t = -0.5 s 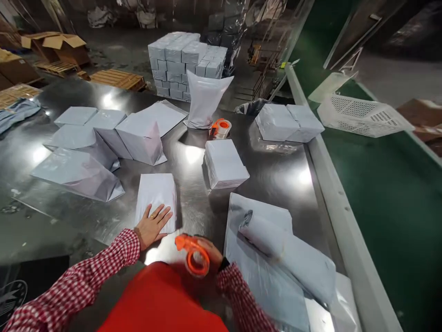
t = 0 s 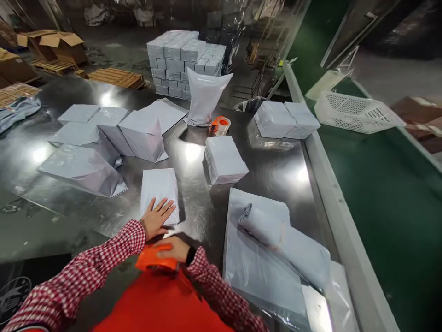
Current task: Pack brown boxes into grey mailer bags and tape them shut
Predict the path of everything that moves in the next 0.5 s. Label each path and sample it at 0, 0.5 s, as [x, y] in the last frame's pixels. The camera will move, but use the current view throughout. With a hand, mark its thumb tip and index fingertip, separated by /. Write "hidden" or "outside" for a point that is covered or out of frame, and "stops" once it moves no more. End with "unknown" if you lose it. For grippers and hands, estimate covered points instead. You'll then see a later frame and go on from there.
box in grey mailer bag: [160, 195] [147, 210]
left hand: [167, 227]/[175, 209] [154, 220]/[166, 228]

